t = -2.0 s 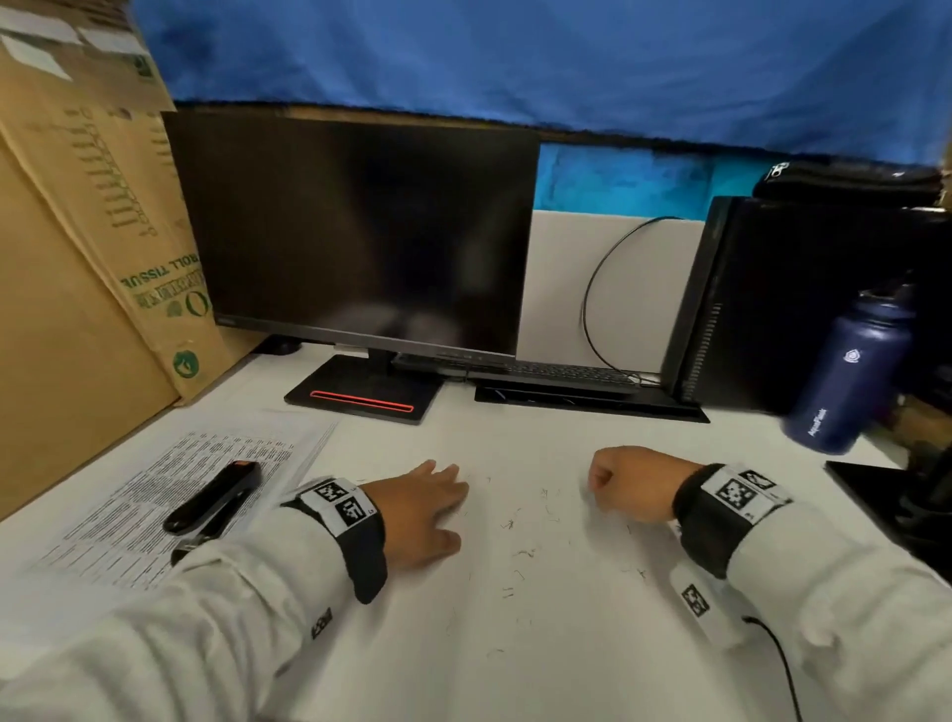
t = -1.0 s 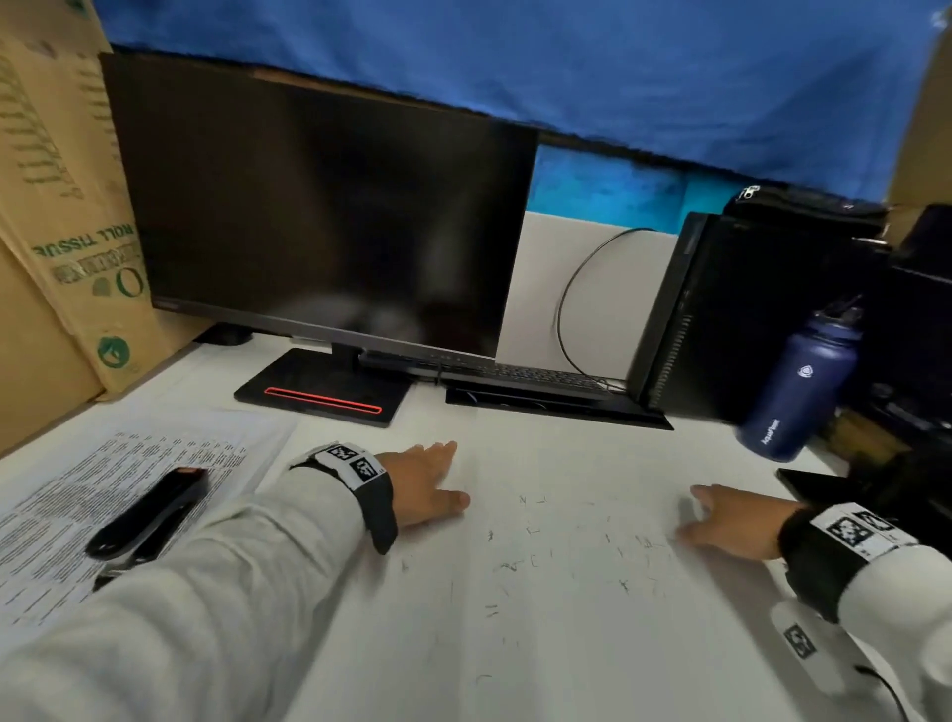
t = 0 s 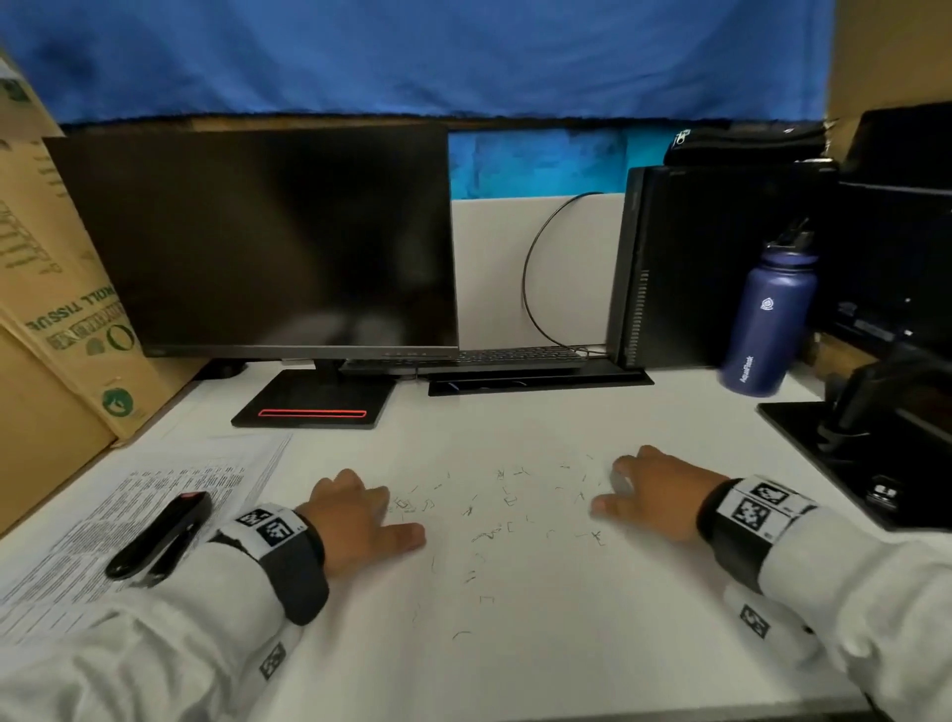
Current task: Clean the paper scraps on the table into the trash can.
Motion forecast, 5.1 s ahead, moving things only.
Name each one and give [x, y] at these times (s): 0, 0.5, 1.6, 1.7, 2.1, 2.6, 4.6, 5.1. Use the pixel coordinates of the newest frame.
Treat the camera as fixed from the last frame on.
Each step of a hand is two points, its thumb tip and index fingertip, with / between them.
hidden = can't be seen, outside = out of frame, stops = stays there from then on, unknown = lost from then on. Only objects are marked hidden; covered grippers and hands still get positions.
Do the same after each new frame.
small thin staple-like scraps: [498, 518] [520, 519] [501, 525] [501, 520] [503, 520] [487, 529] stops
left hand: [426, 536]/[381, 529] [447, 525]/[437, 490] [430, 521]/[446, 517] [428, 519]/[445, 520] [431, 525]/[451, 520] [376, 507]/[380, 501] outside outside
right hand: [588, 506]/[620, 499] [610, 485]/[603, 486] [591, 525]/[571, 525] [591, 523]/[573, 525] [591, 522]/[569, 523] [589, 521]/[582, 513] outside outside

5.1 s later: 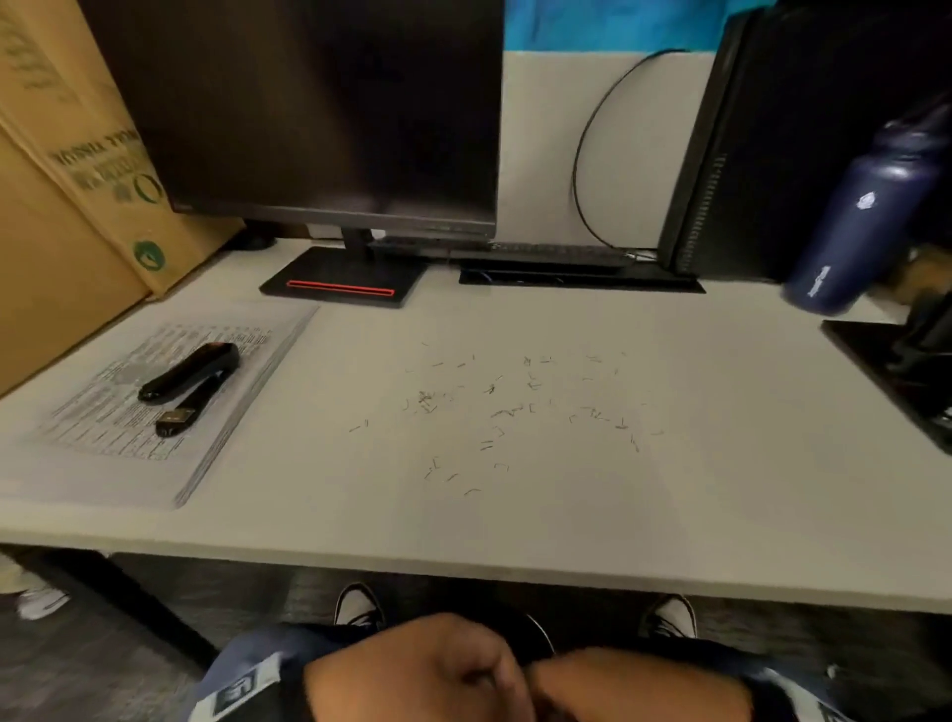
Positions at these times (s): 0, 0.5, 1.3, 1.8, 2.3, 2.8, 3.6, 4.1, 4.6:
small thin staple-like scraps: [506, 409] [506, 409] [524, 408] [475, 421] [554, 414] [536, 414] [516, 439] [508, 438] [497, 441]
left hand: [525, 687]/[535, 714] [420, 479]/[380, 421] [457, 363]/[456, 345] [409, 364]/[436, 361] [507, 386]/[512, 385] [510, 449]/[513, 428] [452, 419]/[454, 424] [467, 416]/[480, 425] [467, 424]/[466, 415]
right hand: [618, 681]/[598, 721] [713, 410]/[701, 387] [591, 375]/[580, 349] [546, 423]/[520, 391] [629, 432]/[652, 420] [541, 423]/[534, 366] [622, 422]/[625, 435] [601, 412]/[583, 423] [594, 431]/[579, 430]

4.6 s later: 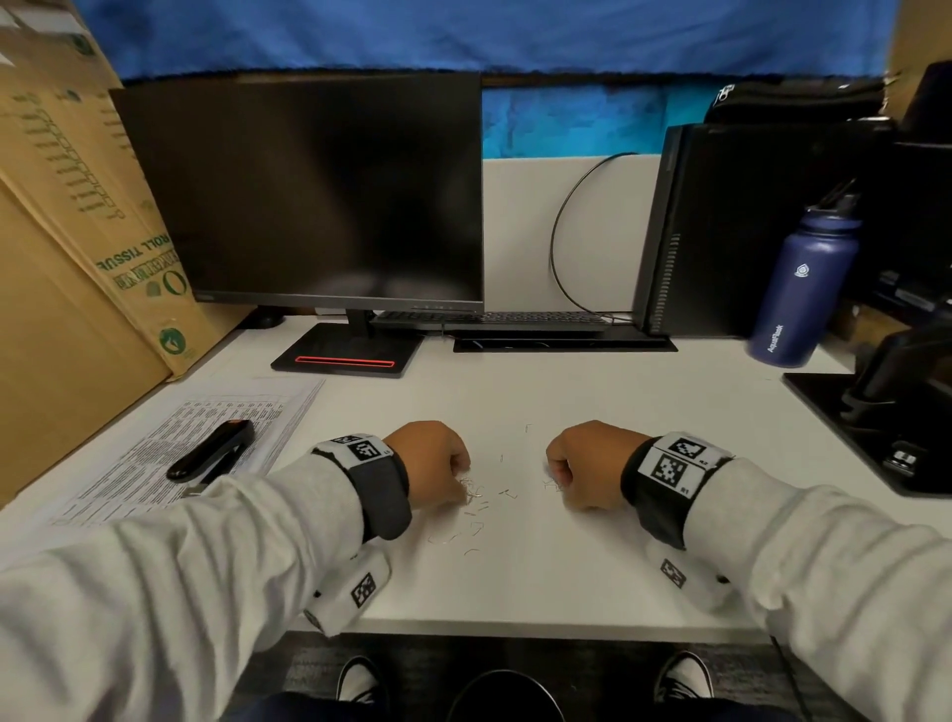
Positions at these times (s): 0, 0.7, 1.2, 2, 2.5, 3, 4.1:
small thin staple-like scraps: [494, 499] [510, 489] [510, 489] [510, 489] [510, 489] [510, 489] [531, 486]
left hand: [465, 486]/[463, 477] [478, 485]/[482, 490] [429, 446]/[434, 448] outside/[473, 697] unknown
right hand: [580, 487]/[566, 487] [673, 444]/[682, 448] [682, 515]/[678, 503] outside/[575, 718] outside/[550, 715] outside/[528, 714] [631, 473]/[613, 483]

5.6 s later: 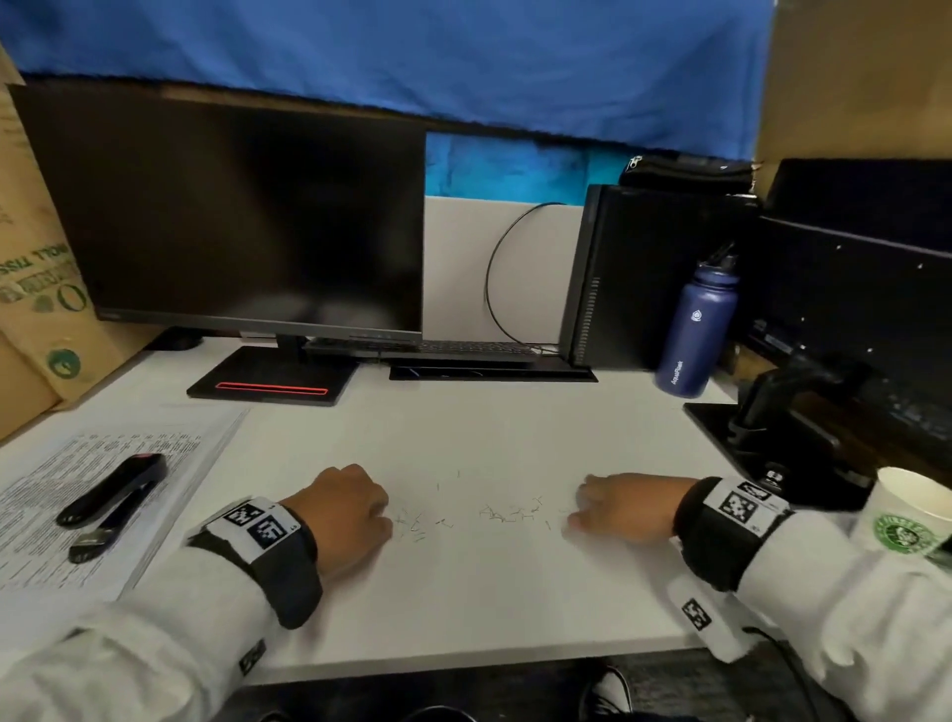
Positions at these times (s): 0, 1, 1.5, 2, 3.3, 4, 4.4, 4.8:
small thin staple-like scraps: [473, 518] [457, 526] [460, 518] [467, 519] [440, 520] stops
left hand: [387, 520]/[362, 533] [385, 520]/[379, 526] [361, 523]/[374, 516] [413, 521]/[386, 520] [405, 515]/[419, 515] [354, 489]/[359, 479] outside outside
right hand: [572, 519]/[597, 524] [530, 494]/[561, 468] [587, 509]/[591, 511] [530, 509]/[534, 509] [480, 507]/[474, 513] [564, 511]/[573, 495] outside outside

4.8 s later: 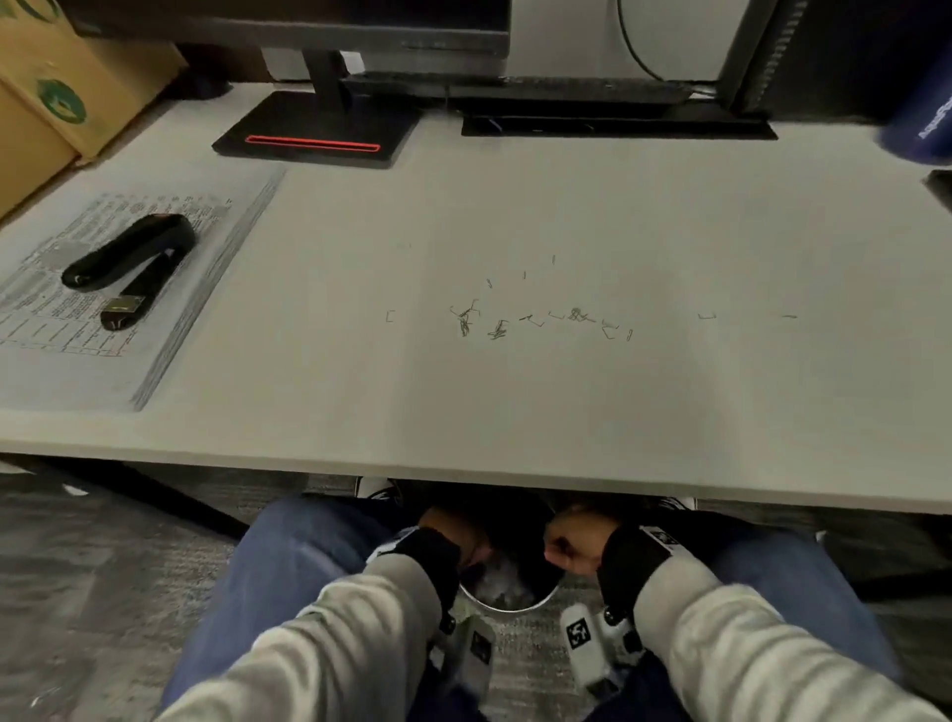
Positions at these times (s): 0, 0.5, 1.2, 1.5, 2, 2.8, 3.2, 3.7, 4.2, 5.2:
small thin staple-like scraps: [533, 320] [533, 320] [533, 320] [533, 320] [533, 320] [502, 328] [469, 328] [432, 327] stops
left hand: [479, 517]/[484, 524] [495, 524]/[489, 524] [459, 515]/[465, 519] [406, 337]/[362, 300] [441, 288]/[395, 262] [449, 347]/[471, 296] [502, 374]/[532, 309] [348, 305]/[344, 307] [310, 303]/[335, 278] [436, 315]/[463, 315]
right hand: [548, 542]/[551, 533] [542, 525]/[547, 521] [783, 402]/[746, 392] [719, 340]/[765, 323] [613, 319]/[643, 277] [630, 370]/[581, 308] [577, 395]/[553, 308] [779, 321]/[741, 312] [715, 316]/[687, 306] [631, 324]/[607, 334]

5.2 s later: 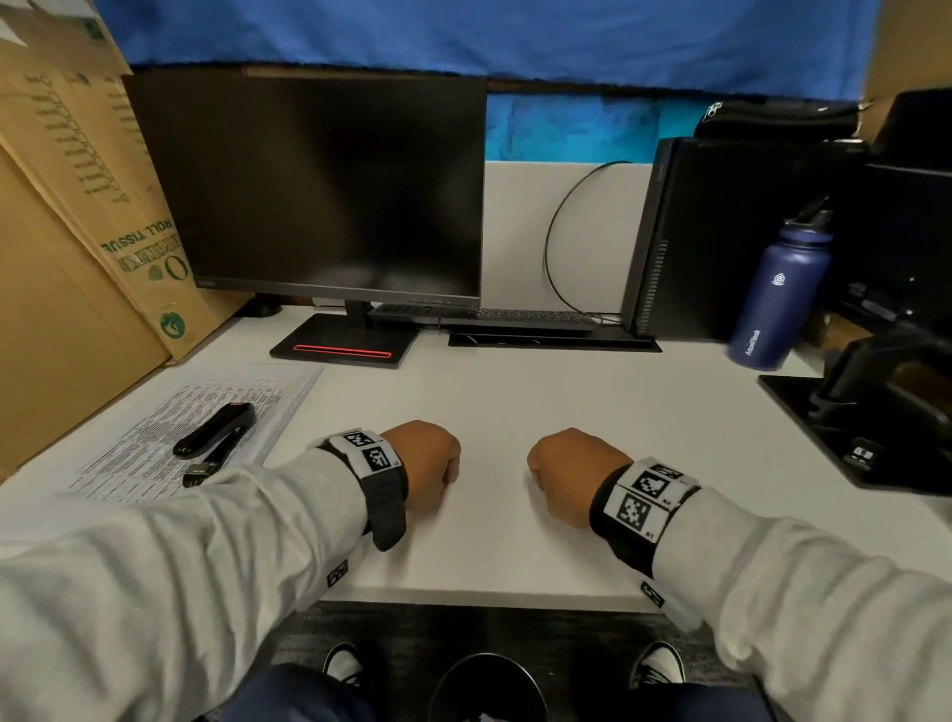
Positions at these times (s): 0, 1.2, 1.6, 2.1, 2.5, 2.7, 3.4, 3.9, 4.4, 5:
left hand: [433, 476]/[452, 476] [390, 557]/[381, 532] [473, 674]/[476, 659] [468, 689]/[466, 666] unknown
right hand: [567, 482]/[554, 489] [596, 633]/[594, 599] [535, 689]/[536, 666] [526, 689]/[526, 672] [518, 699]/[516, 677] [505, 688]/[496, 672] [599, 493]/[570, 490] [601, 527]/[579, 513] [579, 532]/[546, 518] [578, 533]/[555, 541]

